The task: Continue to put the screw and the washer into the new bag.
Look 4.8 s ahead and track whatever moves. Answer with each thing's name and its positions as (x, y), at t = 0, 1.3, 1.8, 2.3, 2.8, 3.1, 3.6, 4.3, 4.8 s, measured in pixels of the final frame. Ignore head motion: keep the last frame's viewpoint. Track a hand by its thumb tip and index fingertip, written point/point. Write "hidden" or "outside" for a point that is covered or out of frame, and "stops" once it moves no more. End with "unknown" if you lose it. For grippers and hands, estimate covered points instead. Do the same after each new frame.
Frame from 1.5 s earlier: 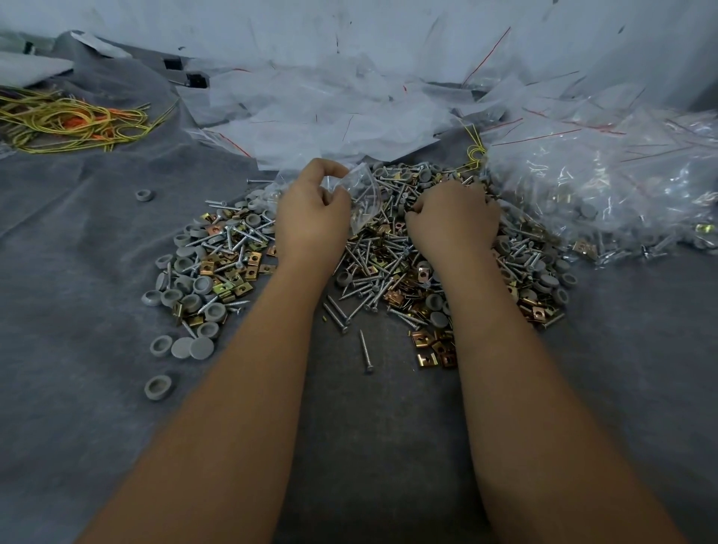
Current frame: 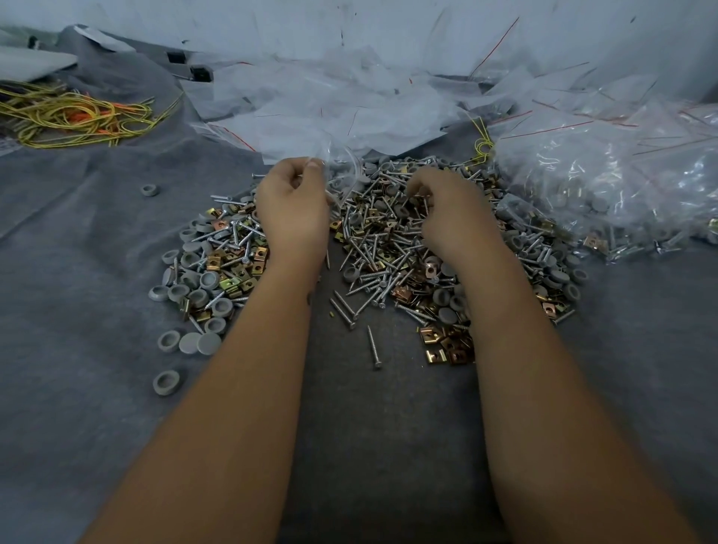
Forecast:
clear zip bag with red stripe: (340, 182) (354, 186) (354, 186) (357, 186) (376, 200) (378, 199) (370, 191) stops
brass square clip washer: hidden hidden (387, 220) (396, 185) (384, 189) (386, 186) hidden hidden hidden
left hand: (309, 166)/(325, 166) (338, 169)/(351, 173) (339, 170)/(350, 176) (341, 168)/(349, 176) (377, 193)/(394, 185) (377, 180)/(383, 189) (347, 171)/(360, 182) (373, 180)/(375, 175) (356, 173)/(369, 166)
right hand: (442, 220)/(405, 191) (383, 216)/(389, 213) (388, 223)/(392, 219) (403, 188)/(399, 180) (393, 191)/(388, 185) (391, 191)/(385, 187) (415, 177)/(410, 170) (396, 193)/(396, 189) (389, 187)/(378, 179)

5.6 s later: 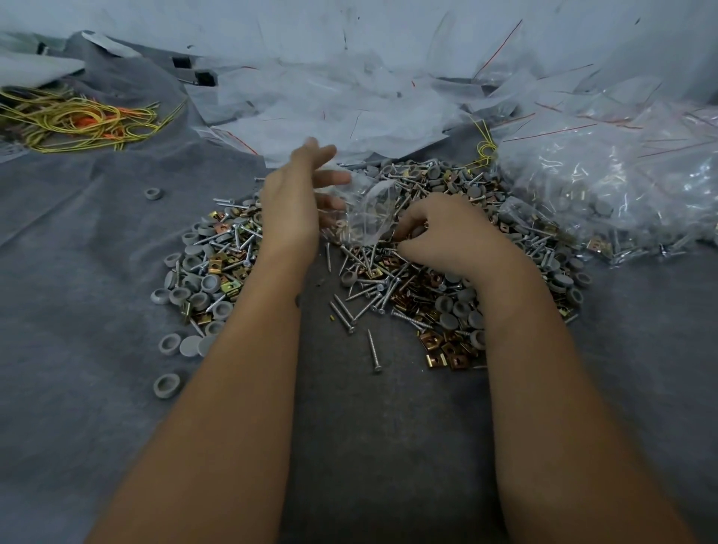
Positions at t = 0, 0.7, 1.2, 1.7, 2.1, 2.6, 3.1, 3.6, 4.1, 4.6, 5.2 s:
brass square clip washer: hidden hidden (431, 275) (408, 235) (377, 195) hidden hidden hidden hidden hidden hidden
gray plastic cap washer: hidden hidden hidden hidden hidden hidden hidden hidden (412, 195) (376, 195) hidden
left hand: (309, 144)/(339, 154) (377, 178)/(373, 174) (359, 188)/(365, 199) (365, 186)/(367, 198) (362, 188)/(370, 204) (359, 187)/(369, 201) (358, 189)/(368, 206) (359, 192)/(368, 205) (356, 192)/(366, 204) (356, 189)/(367, 203) (356, 186)/(366, 196)
right hand: (392, 249)/(389, 247) (426, 212)/(404, 212) (424, 272)/(456, 267) (409, 246)/(401, 231) (383, 207)/(383, 186) (434, 201)/(412, 203) (438, 268)/(426, 254) (409, 233)/(397, 229) (412, 198)/(409, 197) (382, 190)/(376, 176) (430, 240)/(407, 235)

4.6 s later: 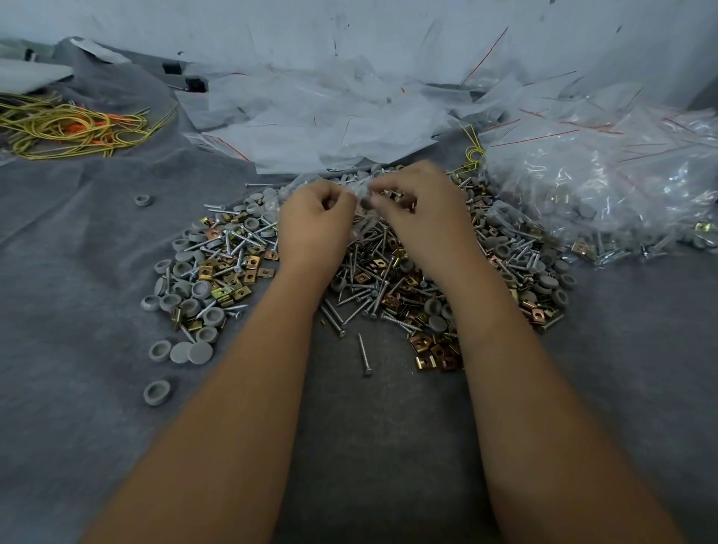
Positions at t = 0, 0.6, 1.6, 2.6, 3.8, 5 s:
left hand: (346, 194)/(357, 208) (345, 191)/(356, 201) (342, 194)/(356, 205) (343, 196)/(351, 213) (342, 184)/(356, 189) (336, 184)/(342, 197)
right hand: (371, 195)/(366, 182) (419, 244)/(396, 239) (359, 215)/(344, 208) (401, 221)/(390, 213) (363, 197)/(350, 185) (396, 208)/(374, 204)

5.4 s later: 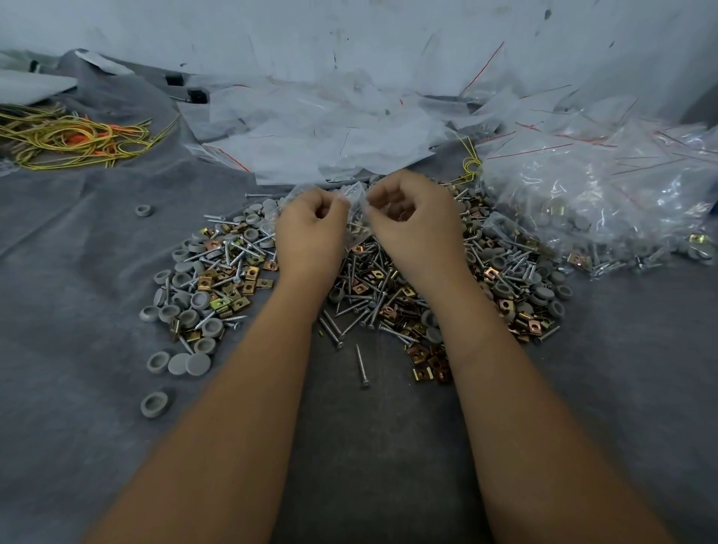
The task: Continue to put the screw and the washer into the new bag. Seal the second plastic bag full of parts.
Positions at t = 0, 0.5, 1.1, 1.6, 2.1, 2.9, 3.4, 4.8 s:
clear zip bag with red stripe: (355, 212) (354, 214) (354, 214) (354, 214) (356, 208) (355, 210) (356, 210) (376, 214)
left hand: (340, 199)/(348, 210) (338, 198)/(348, 212) (336, 199)/(345, 218) (339, 201)/(348, 217) (344, 187)/(356, 192) (331, 194)/(342, 198) (335, 195)/(345, 198) (346, 184)/(364, 189)
right hand: (366, 204)/(365, 199) (387, 190)/(370, 184) (428, 242)/(407, 233) (394, 205)/(384, 195) (362, 222)/(347, 208) (407, 235)/(380, 225) (387, 202)/(382, 197) (402, 181)/(406, 192)

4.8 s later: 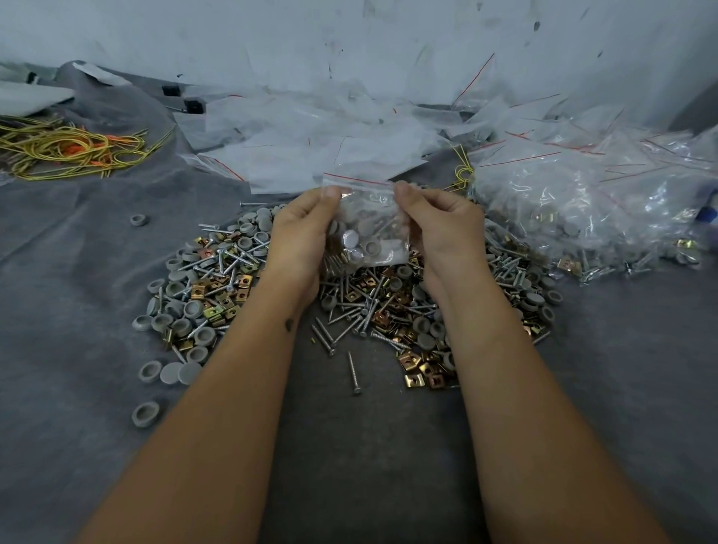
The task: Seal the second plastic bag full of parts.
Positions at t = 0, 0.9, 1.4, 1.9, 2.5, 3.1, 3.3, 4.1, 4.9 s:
clear zip bag with red stripe: (368, 222) (361, 224) (348, 218) (340, 220) (363, 222) (365, 224) (365, 225) (371, 231) (371, 235)
left hand: (338, 193)/(355, 198) (323, 185)/(323, 192) (300, 182)/(303, 187) (285, 179)/(288, 183) (316, 181)/(319, 186) (334, 186)/(341, 195) (332, 184)/(335, 190) (352, 192)/(357, 196) (361, 198)/(363, 203)
right hand: (393, 190)/(396, 200) (397, 191)/(394, 191) (371, 213)/(375, 204) (396, 187)/(398, 189) (397, 186)/(394, 188) (401, 185)/(396, 187) (400, 185)/(397, 188) (369, 202)/(374, 193) (372, 202)/(374, 197)

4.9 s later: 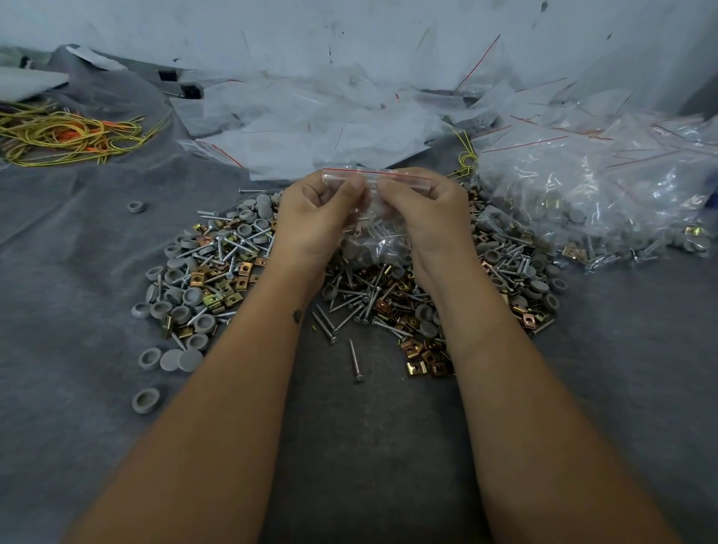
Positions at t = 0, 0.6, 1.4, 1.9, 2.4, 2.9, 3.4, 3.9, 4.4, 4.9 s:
clear zip bag with red stripe: (372, 221) (369, 218) (362, 212) (365, 211) (367, 213) (369, 213) (371, 220) (373, 221) (358, 201) (465, 156)
left hand: (363, 183)/(365, 188) (359, 184)/(359, 189) (330, 166)/(343, 187) (330, 164)/(345, 173) (333, 169)/(341, 172) (338, 168)/(348, 174) (365, 187)/(367, 187) (363, 185)/(364, 185) (313, 153)/(347, 162) (443, 195)/(454, 175)
right hand: (374, 187)/(376, 182) (387, 184)/(385, 180) (401, 175)/(402, 176) (404, 177)/(405, 173) (402, 183)/(402, 181) (390, 182)/(390, 174) (371, 184)/(375, 176) (374, 186)/(374, 180) (398, 157)/(374, 165) (480, 125)/(479, 123)

